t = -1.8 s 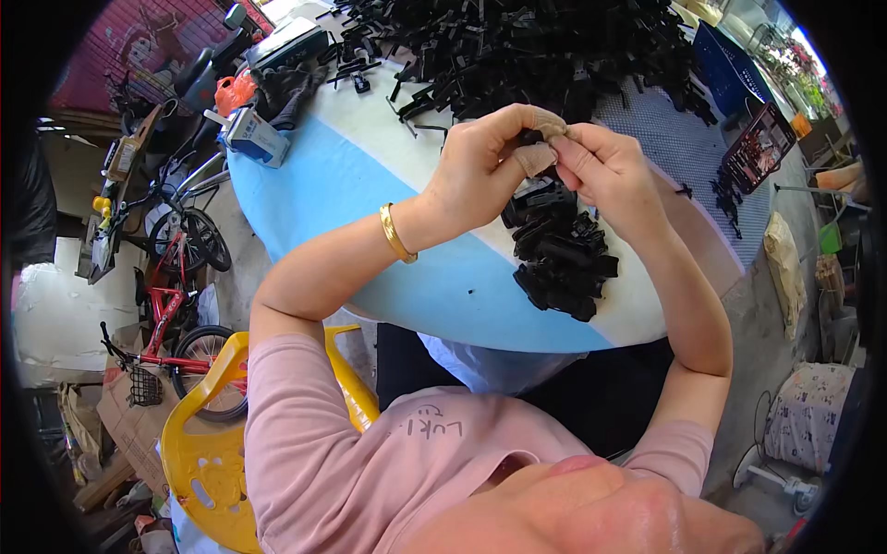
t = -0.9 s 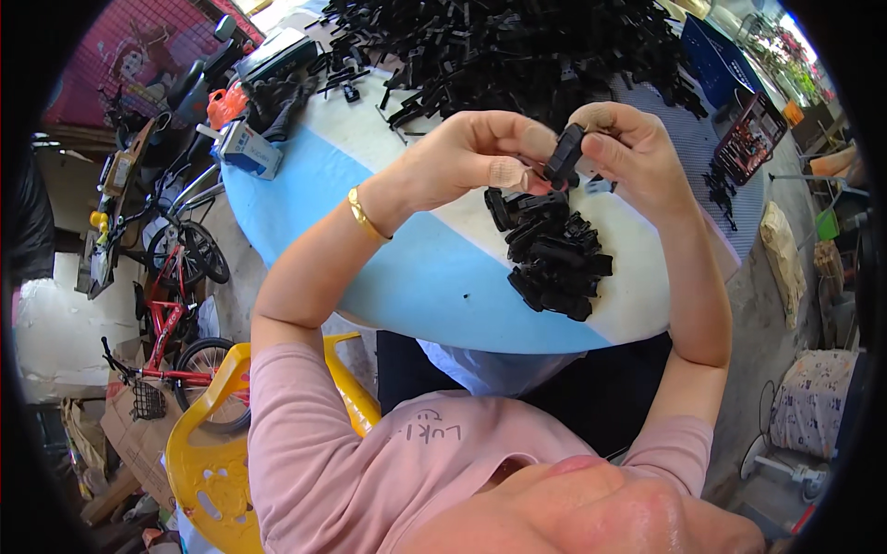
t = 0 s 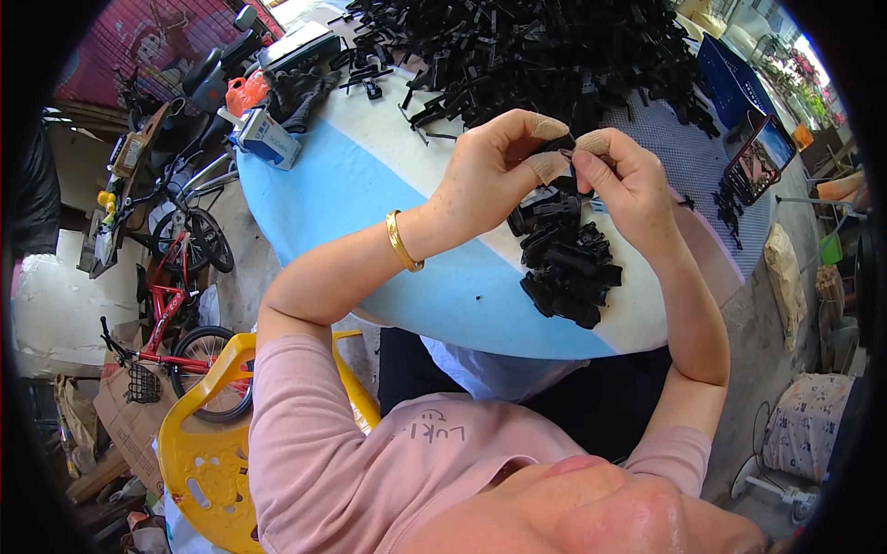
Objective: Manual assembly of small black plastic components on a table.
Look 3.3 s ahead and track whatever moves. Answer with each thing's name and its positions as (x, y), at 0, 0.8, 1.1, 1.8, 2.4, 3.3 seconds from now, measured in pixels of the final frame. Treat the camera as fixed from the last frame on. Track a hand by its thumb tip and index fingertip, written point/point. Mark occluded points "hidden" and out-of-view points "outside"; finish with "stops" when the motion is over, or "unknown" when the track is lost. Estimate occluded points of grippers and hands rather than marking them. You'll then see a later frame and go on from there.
small metal trimming tool: (570, 154) (602, 149) (600, 166) (594, 141) (579, 133) (560, 143)
black plastic part: (556, 144) (566, 169) (557, 164) (567, 184) hidden hidden
left hand: (556, 165)/(560, 136) (557, 185)/(581, 154) (555, 182)/(585, 171) (567, 203)/(580, 163) (564, 176)/(566, 95) (559, 154)/(564, 108)
right hand: (578, 155)/(577, 160) (584, 157)/(575, 137) (585, 168)/(576, 162) (603, 139)/(597, 131) (562, 139)/(560, 132) (573, 138)/(554, 135)

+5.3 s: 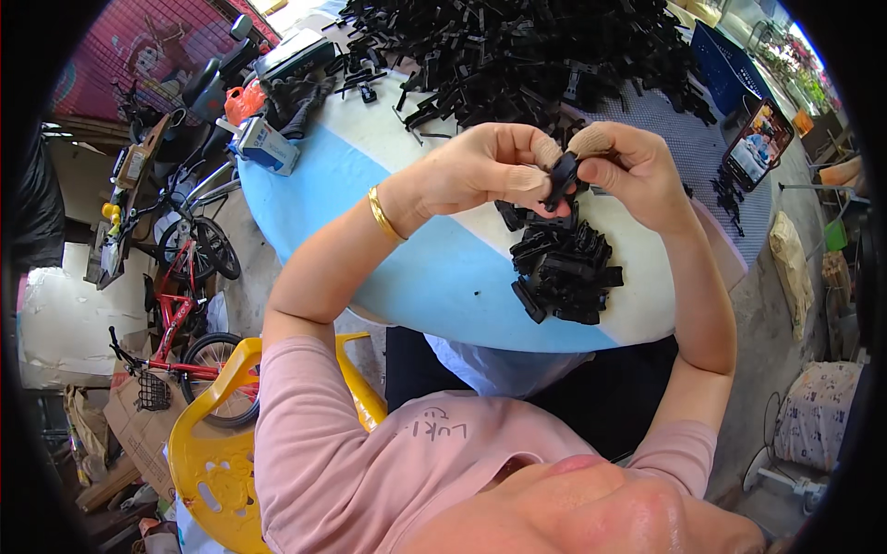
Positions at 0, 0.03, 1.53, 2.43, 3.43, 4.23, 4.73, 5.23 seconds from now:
small metal trimming tool: (596, 154) (592, 158) (559, 150) (611, 88) (567, 159) (553, 148) (573, 138) (586, 144)
black plastic part: (560, 179) (556, 179) (533, 144) hidden hidden hidden hidden hidden
black plastic part: hidden hidden hidden (576, 113) (541, 138) (538, 138) (517, 112) (550, 154)
left hand: (538, 183)/(560, 165) (543, 181)/(557, 166) (539, 157)/(543, 129) (554, 171)/(544, 105) (553, 170)/(540, 103) (545, 157)/(540, 130) (514, 114)/(528, 84) (537, 167)/(558, 125)
right hand: (578, 171)/(569, 156) (575, 175)/(566, 158) (566, 156)/(557, 159) (581, 96)/(587, 93) (541, 176)/(557, 170) (562, 149)/(554, 155) (557, 158)/(560, 141) (561, 168)/(577, 138)

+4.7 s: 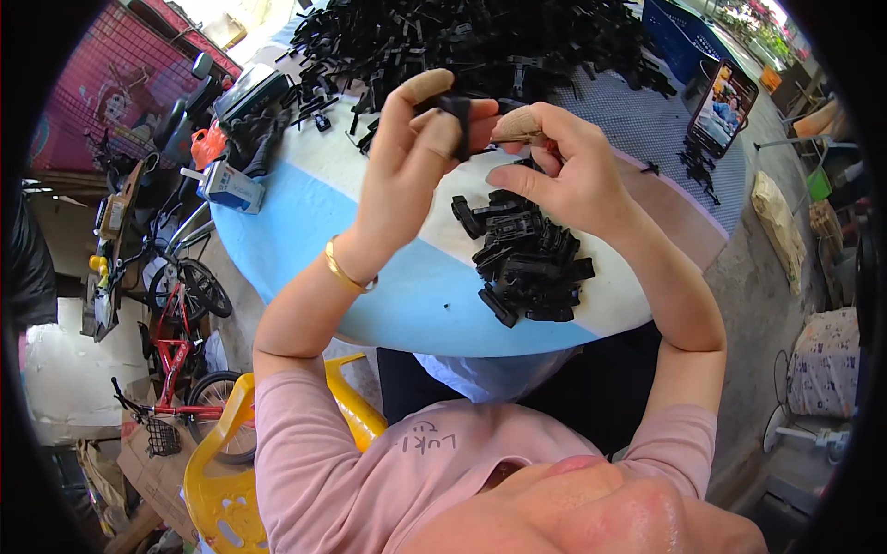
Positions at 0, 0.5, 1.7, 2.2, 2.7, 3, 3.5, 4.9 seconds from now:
small metal trimming tool: (516, 137) (530, 141) (552, 93) (537, 111) (500, 168) (498, 164) (493, 148) (541, 137)
black plastic part: (455, 122) (498, 157) (500, 166) hidden hidden hidden hidden hidden
black plastic part: hidden hidden hidden (516, 121) (483, 175) (477, 164) (478, 139) (498, 158)
left hand: (452, 124)/(462, 91) (486, 173)/(502, 126) (510, 191)/(505, 132) (474, 142)/(483, 124) (462, 153)/(509, 130) (477, 155)/(494, 126) (491, 163)/(486, 122) (496, 175)/(486, 169)
right hand: (503, 160)/(503, 142) (507, 170)/(521, 137) (541, 105)/(534, 97) (533, 127)/(539, 105) (505, 177)/(490, 145) (503, 168)/(485, 132) (504, 143)/(492, 151) (523, 148)/(507, 134)

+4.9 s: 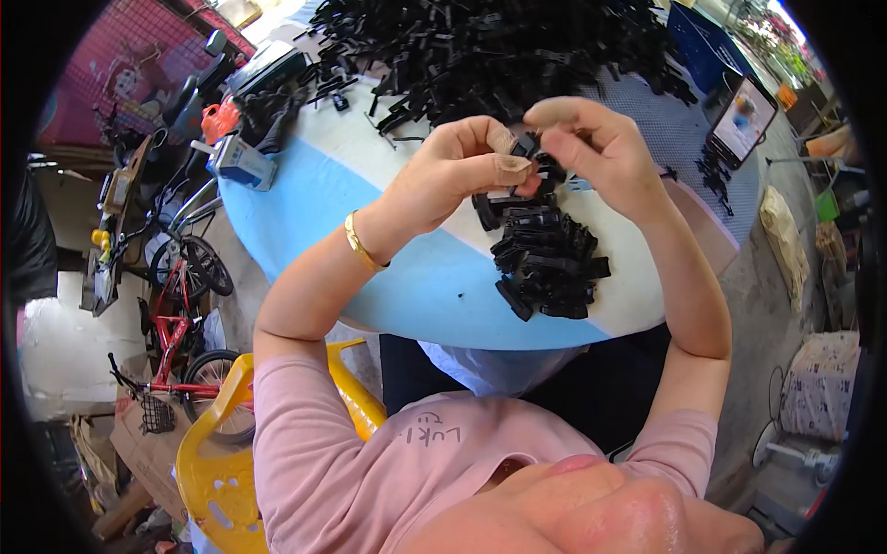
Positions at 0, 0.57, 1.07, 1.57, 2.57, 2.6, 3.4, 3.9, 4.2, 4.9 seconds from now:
small metal trimming tool: (568, 133) (524, 147) (564, 106) (536, 91) (551, 123) (550, 123) (515, 127) (559, 127) hidden hidden
black plastic part: (524, 150) (509, 141) (546, 215) hidden hidden hidden hidden hidden hidden hidden
black plastic part: hidden hidden hidden hidden (510, 138) (509, 135) (493, 125) (513, 145) hidden hidden
left hand: (521, 167)/(511, 160) (519, 160)/(512, 132) (544, 231)/(561, 188) (508, 146)/(515, 131) (499, 141)/(513, 121) (502, 142)/(512, 122) (503, 138)/(504, 121) (501, 127)/(524, 107) (520, 158)/(521, 122) (512, 146)/(500, 112)
right hand: (550, 142)/(534, 127) (531, 146)/(527, 154) (553, 122)/(549, 105) (524, 100)/(530, 90) (544, 137)/(545, 120) (542, 139)/(544, 124) (521, 132)/(520, 142) (525, 144)/(543, 125) (510, 139)/(522, 135) (521, 133)/(508, 138)

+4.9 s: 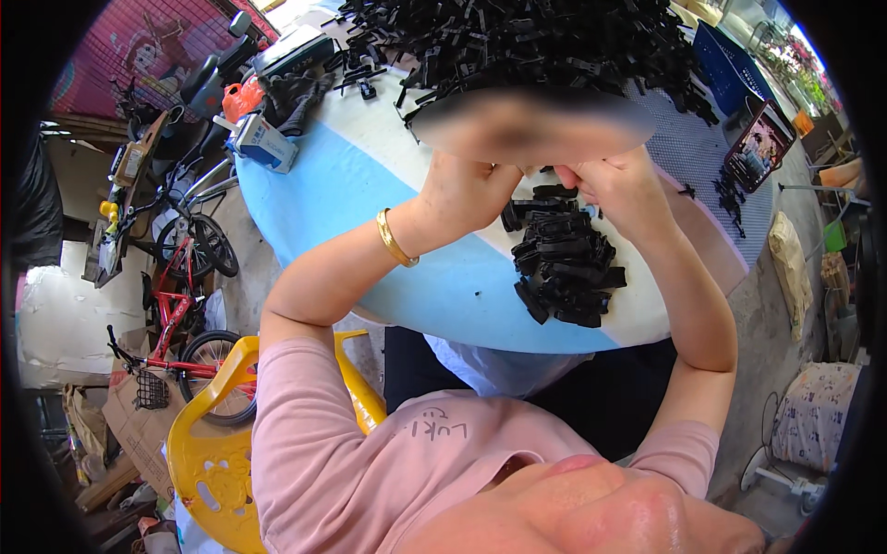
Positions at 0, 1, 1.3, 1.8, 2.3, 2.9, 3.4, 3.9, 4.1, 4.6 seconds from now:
small metal trimming tool: hidden (577, 112) (574, 115) (552, 119) (540, 134) (554, 135) (600, 130) (555, 135) (549, 136) (546, 147)
black plastic part: hidden hidden (537, 105) (511, 106) (527, 125) (530, 149) (563, 153) (544, 127) (535, 130) (522, 147)
left hand: (544, 149)/(535, 115) (552, 163)/(516, 64) (558, 167)/(533, 66) (534, 130)/(519, 87) (542, 146)/(533, 110) (550, 170)/(545, 97) (541, 168)/(559, 145) (539, 149)/(536, 130) (538, 150)/(540, 116) (538, 156)/(538, 132)
right hand: (554, 138)/(540, 141) (566, 115)/(576, 108) (557, 116)/(559, 114) (569, 116)/(553, 113) (553, 135)/(536, 130) (542, 154)/(547, 130) (577, 144)/(567, 119) (572, 138)/(564, 138) (562, 139)/(559, 142) (553, 146)/(549, 157)

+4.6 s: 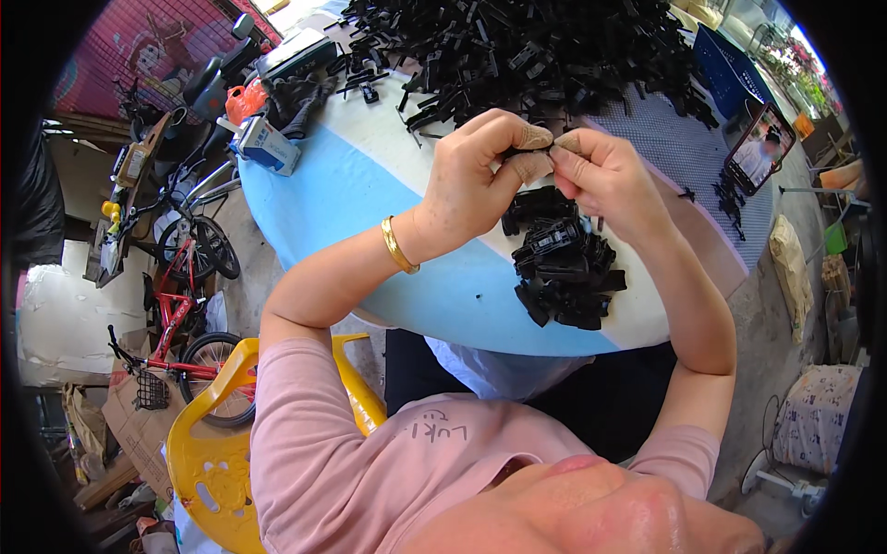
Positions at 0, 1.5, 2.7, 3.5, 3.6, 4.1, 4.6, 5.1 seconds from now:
small metal trimming tool: (547, 151) (544, 141) (592, 134) (547, 143) (550, 147) (565, 148) (568, 138) (562, 112)
black plastic part: hidden (531, 133) (563, 157) (536, 135) (531, 140) (539, 136) (539, 132) (562, 252)
left hand: (540, 159)/(540, 136) (551, 159)/(545, 120) (541, 169)/(560, 152) (543, 156)/(538, 122) (542, 158)/(538, 126) (546, 153)/(534, 128) (541, 137)/(540, 133) (575, 274)/(596, 231)
right hand: (554, 150)/(550, 160) (556, 144)/(541, 137) (589, 141)/(568, 125) (560, 145)/(555, 148) (559, 147)/(553, 150) (544, 158)/(546, 150) (547, 145)/(560, 136) (566, 123)/(562, 111)

